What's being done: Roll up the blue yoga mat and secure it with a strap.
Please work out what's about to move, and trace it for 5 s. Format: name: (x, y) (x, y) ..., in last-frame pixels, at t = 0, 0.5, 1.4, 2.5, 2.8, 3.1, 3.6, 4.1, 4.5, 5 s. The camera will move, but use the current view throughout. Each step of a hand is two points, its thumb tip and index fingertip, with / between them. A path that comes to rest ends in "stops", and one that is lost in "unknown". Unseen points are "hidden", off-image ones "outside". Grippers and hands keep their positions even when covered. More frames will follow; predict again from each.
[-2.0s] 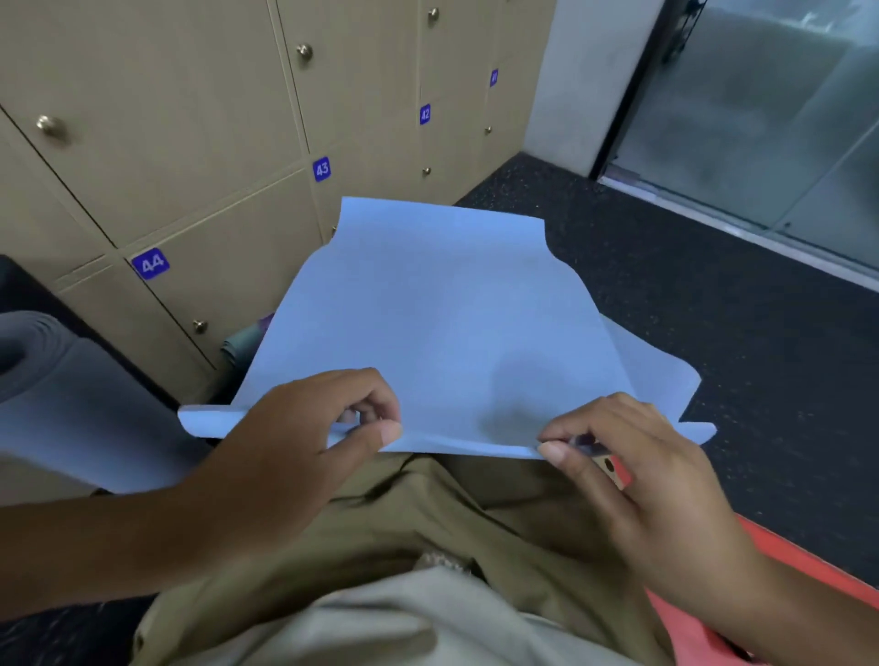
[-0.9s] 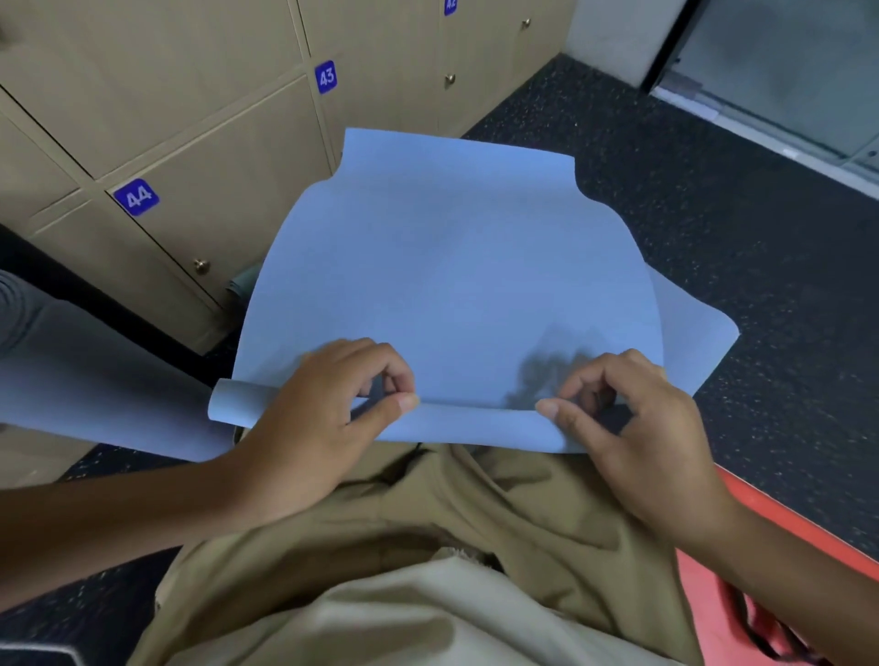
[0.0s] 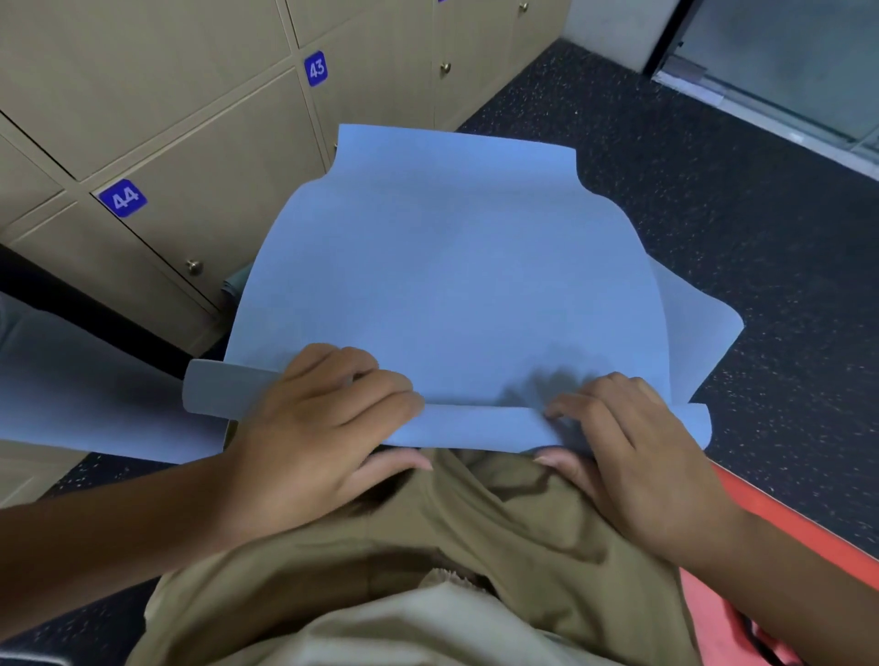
light blue yoga mat: (450, 309) (454, 300) (449, 275) (445, 249) (452, 244) (451, 238) (441, 222) (446, 217) stops
left hand: (430, 438)/(398, 402) (435, 423)/(391, 398) (434, 373)/(348, 351) (434, 360)/(396, 335) (433, 332)/(396, 329) (431, 304)/(404, 314) (422, 306)/(399, 291) (424, 269)/(412, 283) (425, 255)/(416, 260) (436, 287)/(411, 256)
right hand: (539, 435)/(556, 400) (520, 445)/(561, 408) (521, 371)/(579, 366) (520, 328)/(553, 331) (513, 346)/(563, 333) (522, 316)/(556, 319) (511, 277)/(552, 299) (536, 248)/(562, 269) (517, 260)/(541, 272) (505, 244)/(534, 261)

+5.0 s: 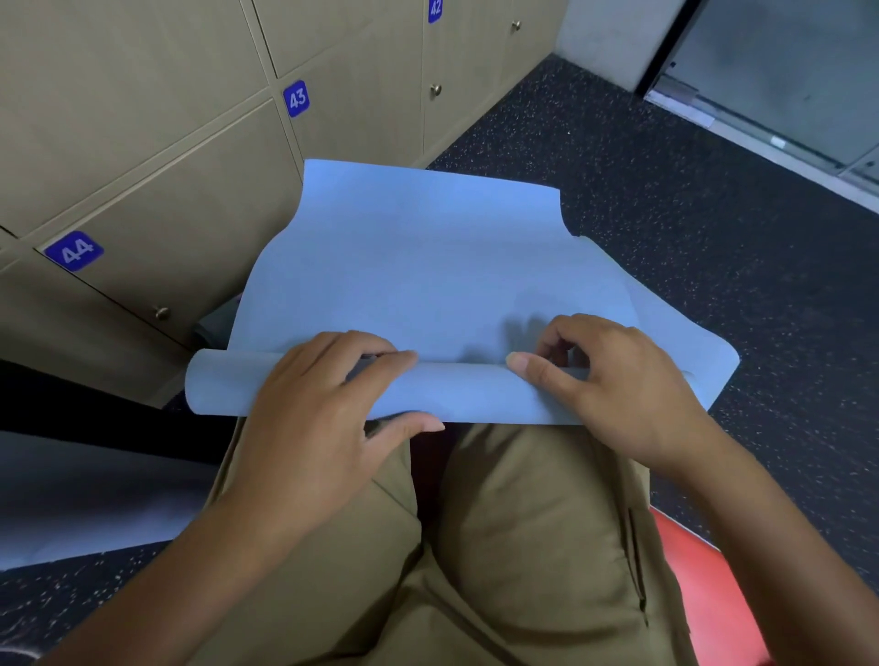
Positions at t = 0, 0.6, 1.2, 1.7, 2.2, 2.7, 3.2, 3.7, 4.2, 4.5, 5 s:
light blue yoga mat: (442, 316) (450, 302) (445, 290) (447, 278) (446, 269) (452, 259) (448, 257) (454, 250) (457, 235) stops
left hand: (434, 412)/(403, 362) (445, 362)/(418, 342) (443, 366)/(423, 324) (443, 313)/(433, 303) (447, 343)/(420, 287) (441, 295)/(433, 257) (427, 295)/(425, 248) (438, 265)/(436, 237) (439, 245)/(419, 210) (445, 276)/(400, 215) (446, 280)/(407, 235)
right hand: (514, 359)/(547, 372) (531, 367)/(539, 354) (526, 322)/(524, 334) (508, 340)/(526, 293) (508, 298)/(503, 269) (515, 331)/(531, 271) (512, 312)/(510, 258) (499, 314)/(509, 227) (495, 270)/(510, 229) (491, 247)/(498, 231) (488, 278)/(517, 222)

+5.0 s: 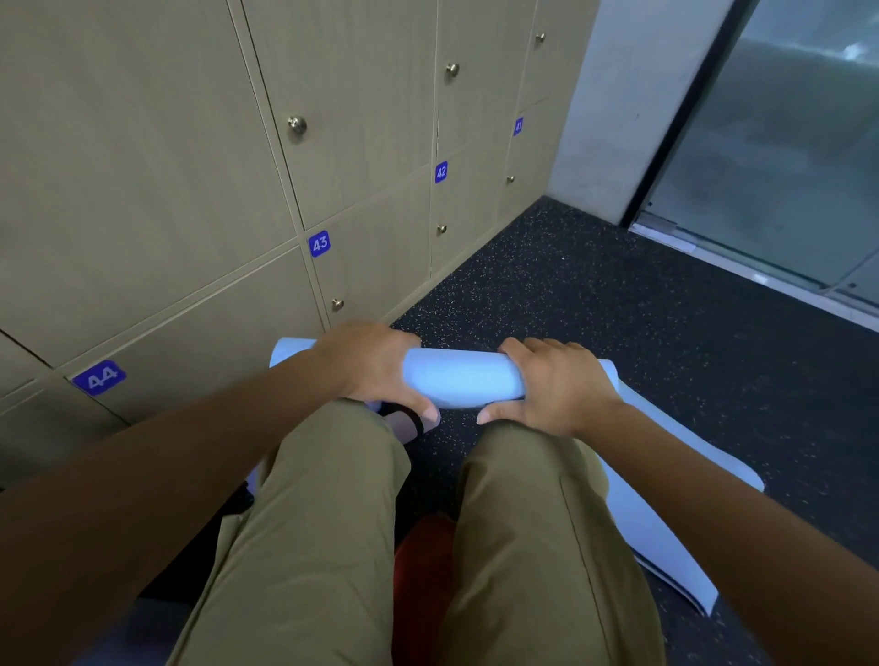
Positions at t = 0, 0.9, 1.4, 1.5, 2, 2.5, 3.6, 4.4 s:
light blue yoga mat: (448, 376) (485, 367) outside outside outside outside outside (439, 615)
left hand: (437, 418)/(403, 372) (463, 402)/(396, 331) outside/(401, 637) outside outside outside outside/(433, 647) outside/(428, 568)
right hand: (477, 416)/(506, 359) (544, 411)/(593, 326) outside outside outside outside outside/(501, 648) (509, 579)/(502, 564)

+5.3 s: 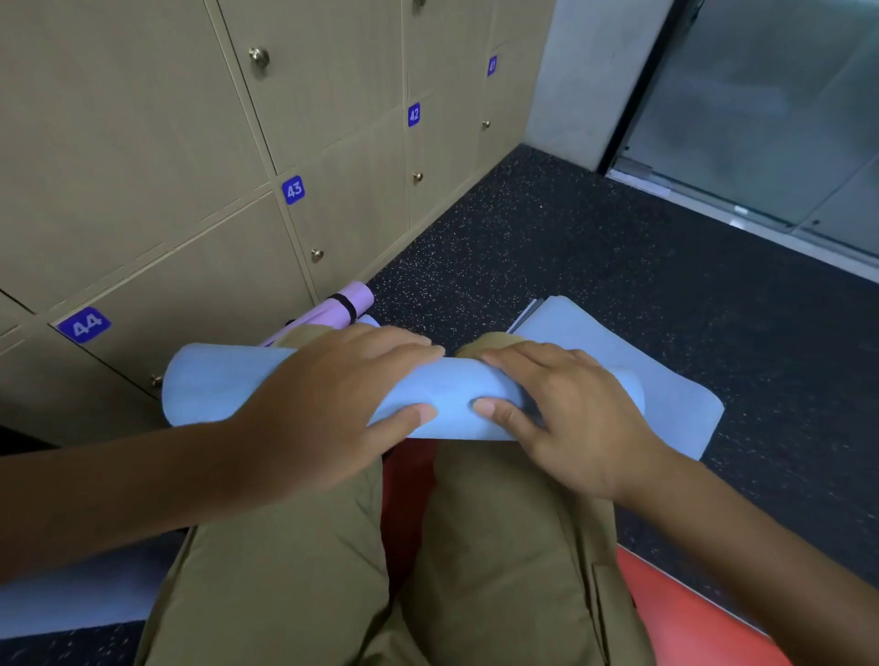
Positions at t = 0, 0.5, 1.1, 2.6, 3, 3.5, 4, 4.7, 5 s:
light blue yoga mat: (433, 391) (430, 372) (418, 345) (549, 392) (514, 400) (511, 407) (502, 403) (500, 394) (490, 383)
black elastic loop strap: hidden hidden hidden outside outside outside (836, 655) (821, 517) (852, 492)
left hand: (427, 403)/(433, 354) (443, 432)/(428, 332) (451, 378)/(446, 322) (723, 413)/(686, 352) (690, 471)/(681, 371) (687, 468)/(663, 382) (679, 463)/(663, 375) (671, 456)/(649, 378) (668, 460)/(643, 385)
right hand: (479, 397)/(475, 362) (488, 351)/(494, 338) (567, 340)/(585, 296) (830, 453)/(817, 400) outside/(800, 660) outside (809, 642)/(816, 653) (760, 500)/(748, 440) (763, 492)/(761, 413)

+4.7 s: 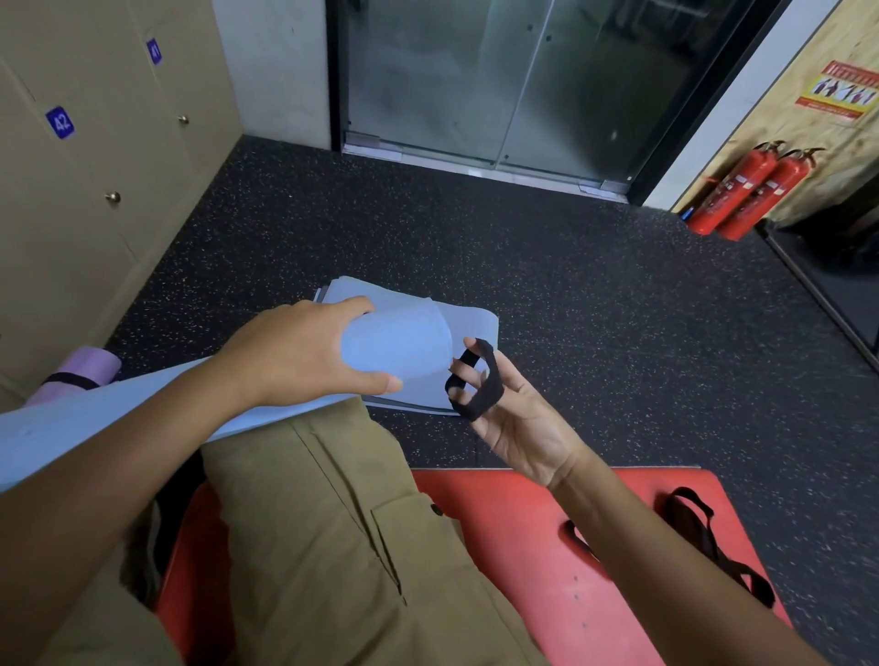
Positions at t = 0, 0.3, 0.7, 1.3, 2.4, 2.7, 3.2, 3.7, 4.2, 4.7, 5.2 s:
light blue yoga mat: (233, 405) (219, 402) (200, 395) (195, 398) (175, 397) (179, 399) (206, 389) (205, 327) (107, 305) (25, 409) (71, 476)
black elastic loop strap: (478, 380) (473, 357) (431, 335) (407, 343) (382, 368) (381, 358) (369, 321) (313, 254) (205, 227) (132, 316) (135, 389)
left hand: (399, 385)/(375, 327) (401, 389)/(372, 335) (410, 401)/(381, 336) (403, 392)/(377, 318) (393, 356)/(393, 319) (390, 338)/(381, 322) (353, 341)/(353, 297) (233, 352)/(222, 288) (124, 303)/(99, 252) (74, 379)/(52, 341) (74, 447)/(36, 405)
right hand: (470, 384)/(459, 343) (456, 380)/(456, 319) (412, 380)/(413, 308) (421, 382)/(389, 327) (372, 396)/(393, 346) (394, 398)/(392, 338) (395, 306)/(386, 303) (337, 211)/(347, 213) (248, 196)/(274, 198) (232, 292)/(244, 290) (240, 331)/(252, 324)

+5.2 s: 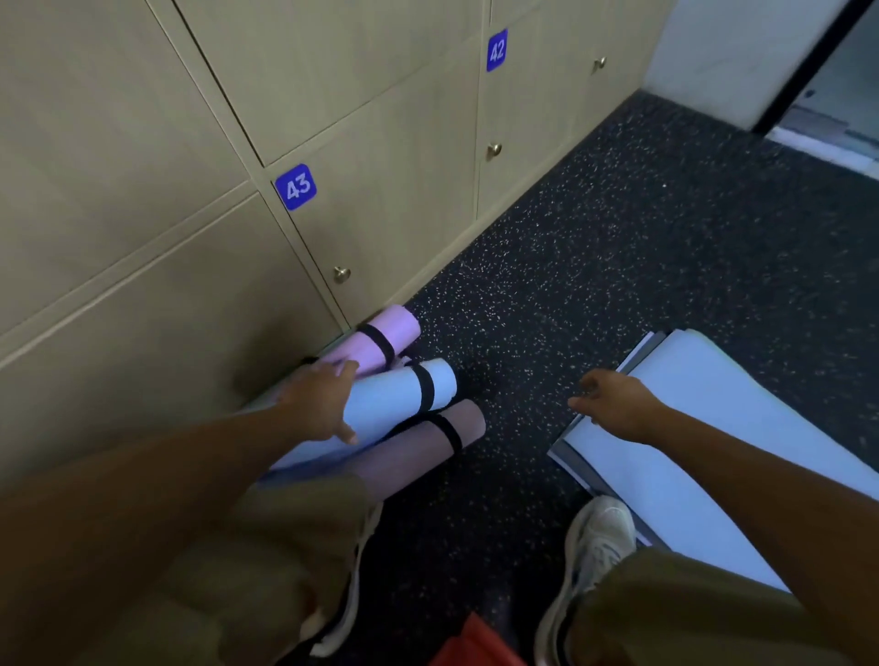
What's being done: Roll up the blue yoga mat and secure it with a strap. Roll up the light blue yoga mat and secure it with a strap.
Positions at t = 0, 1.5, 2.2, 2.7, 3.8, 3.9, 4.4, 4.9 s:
light blue yoga mat: (343, 416) (381, 394) stops
black elastic loop strap: (424, 387) (431, 411) stops
periwinkle blue yoga mat: (721, 453) (745, 491) (826, 541) outside (754, 565) (705, 547) (597, 451) (440, 514)
left hand: (354, 442)/(347, 372) (508, 442)/(497, 424) (589, 407)/(577, 389) outside unknown
right hand: (569, 401)/(583, 389) (559, 454)/(603, 419) (714, 378)/(717, 371) outside unknown

